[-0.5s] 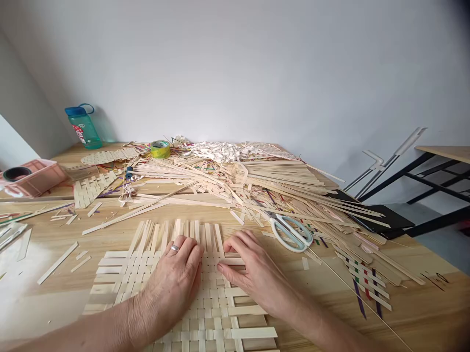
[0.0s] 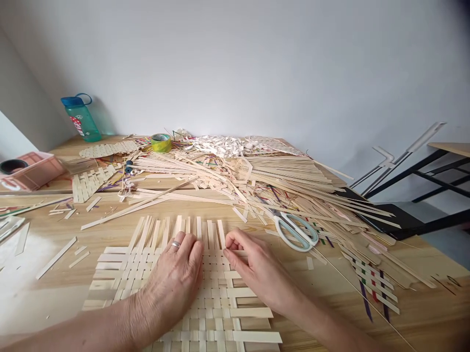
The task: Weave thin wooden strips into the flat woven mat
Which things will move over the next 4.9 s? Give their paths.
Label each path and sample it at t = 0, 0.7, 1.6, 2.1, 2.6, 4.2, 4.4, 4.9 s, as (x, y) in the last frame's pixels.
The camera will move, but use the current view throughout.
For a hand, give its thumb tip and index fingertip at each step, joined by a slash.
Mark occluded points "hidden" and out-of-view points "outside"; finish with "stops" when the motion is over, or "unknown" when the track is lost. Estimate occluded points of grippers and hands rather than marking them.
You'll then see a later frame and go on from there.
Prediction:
thin pale wooden strip: hidden hidden hidden hidden hidden (331, 190) (333, 187) (319, 193)
left hand: (190, 258)/(201, 261) (188, 258)/(206, 253) (189, 259)/(202, 260) (175, 256)/(179, 257) (172, 267)/(179, 267) unknown
right hand: (229, 250)/(232, 255) (231, 246)/(233, 256) (234, 249)/(236, 260) (197, 270)/(196, 266) (197, 266)/(195, 262) (331, 188)/(322, 188) (330, 184)/(321, 184) (315, 191)/(308, 190)

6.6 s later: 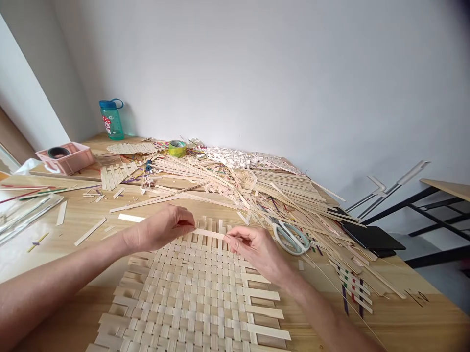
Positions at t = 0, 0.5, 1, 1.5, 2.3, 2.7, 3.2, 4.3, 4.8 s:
thin pale wooden strip: (176, 227) (151, 215) (165, 218) (170, 215) (106, 196) (124, 208) (143, 209) stops
large woven wooden mat: (189, 293) (189, 293) (189, 293) (196, 289) (208, 282) (204, 286) (203, 286) (202, 290) (201, 293)
left hand: (192, 224)/(186, 234) (165, 217)/(154, 224) (174, 216)/(163, 223) (178, 214)/(168, 221) (139, 200)/(131, 207) (157, 214)/(152, 220) (174, 212)/(169, 219) (186, 223)/(165, 222) (182, 218)/(164, 227)
right hand: (226, 236)/(229, 245) (228, 240)/(227, 222) (232, 230)/(222, 224) unknown

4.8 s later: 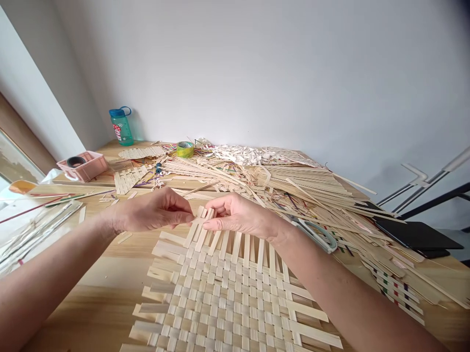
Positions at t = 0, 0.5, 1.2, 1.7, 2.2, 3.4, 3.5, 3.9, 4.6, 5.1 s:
thin pale wooden strip: (153, 213) (145, 211) (135, 208) (143, 209) (148, 212) (151, 210) (151, 210) (152, 212) stops
right hand: (200, 228)/(208, 230) (202, 227)/(204, 228) (206, 226)/(203, 225) (206, 226)/(208, 231) (203, 224)/(204, 228) (206, 233)/(200, 238) (205, 232)/(200, 238) (202, 228)/(201, 238) (205, 227)/(204, 213) (204, 229)/(204, 221)

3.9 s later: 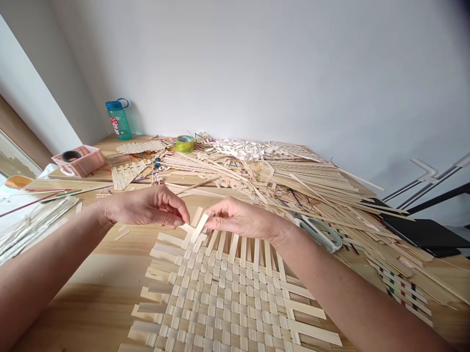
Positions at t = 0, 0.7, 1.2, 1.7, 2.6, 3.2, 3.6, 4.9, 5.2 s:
thin pale wooden strip: (148, 209) (151, 210) (150, 211) (149, 210) (151, 213) (151, 215) (150, 216) (139, 220) (146, 228)
left hand: (183, 224)/(186, 228) (180, 223)/(181, 229) (179, 223)/(180, 228) (177, 221)/(178, 224) (187, 226)/(185, 226) (185, 228)/(185, 228) (186, 230)/(185, 231) (172, 225)/(165, 235) (166, 230)/(157, 245)
right hand: (201, 226)/(199, 236) (204, 225)/(203, 210) (203, 227)/(203, 218) (207, 229)/(208, 226) (214, 226)/(203, 207) (216, 229)/(212, 226) (219, 247)/(209, 227) unknown

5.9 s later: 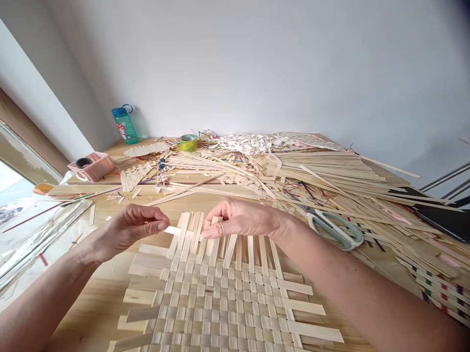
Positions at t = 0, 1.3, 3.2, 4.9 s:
thin pale wooden strip: (151, 225) (151, 229) (151, 235) (154, 232)
left hand: (167, 222)/(158, 236) (170, 230)/(168, 241) (171, 233)/(166, 246) (193, 257)/(208, 257)

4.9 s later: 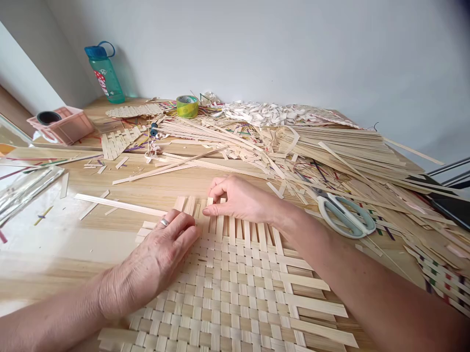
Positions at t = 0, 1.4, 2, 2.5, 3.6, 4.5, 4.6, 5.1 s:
thin pale wooden strip: (140, 209) (141, 209) (141, 208) (142, 210) (139, 211) (153, 211) stops
left hand: (186, 238)/(204, 239) (184, 241)/(203, 247) (184, 240)/(204, 240) (182, 242)/(203, 241) (165, 203)/(172, 203) (159, 209)/(154, 223) (157, 210)/(156, 223) (155, 212)/(157, 221)
right hand: (203, 211)/(217, 213) (201, 220)/(217, 222) (204, 215)/(216, 218) (211, 207)/(213, 205) (208, 212)/(213, 205) (216, 224)/(224, 224) (215, 226)/(223, 227) (214, 227)/(217, 232)

